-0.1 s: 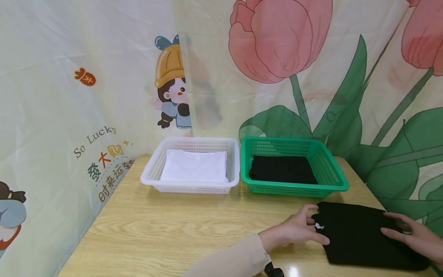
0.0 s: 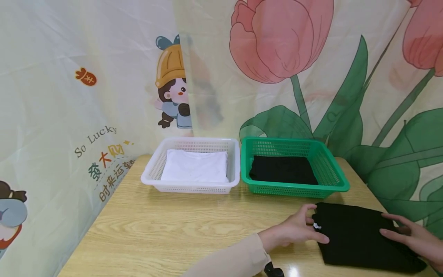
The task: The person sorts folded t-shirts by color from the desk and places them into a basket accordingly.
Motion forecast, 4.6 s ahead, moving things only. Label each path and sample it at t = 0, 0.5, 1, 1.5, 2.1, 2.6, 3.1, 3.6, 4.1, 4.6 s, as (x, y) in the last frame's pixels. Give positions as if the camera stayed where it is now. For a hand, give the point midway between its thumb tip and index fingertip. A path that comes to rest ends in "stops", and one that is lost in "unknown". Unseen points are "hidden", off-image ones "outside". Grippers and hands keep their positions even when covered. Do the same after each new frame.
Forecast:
folded black t-shirt: (363, 236) (351, 237) (336, 233) (323, 232) (316, 219) (302, 178) (293, 162) (291, 162) stops
left hand: (322, 224) (319, 227) (310, 224) (298, 221) (288, 206) (279, 171) (273, 154) (270, 155) stops
right hand: (382, 225) (365, 225) (351, 224) (339, 222) (337, 205) (326, 168) (311, 153) (305, 155) (303, 156) (302, 158)

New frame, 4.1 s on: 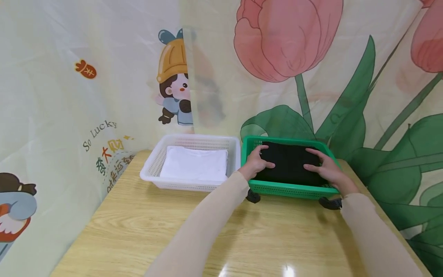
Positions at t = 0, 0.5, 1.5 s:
right hand: (305, 157) (304, 159) (301, 165)

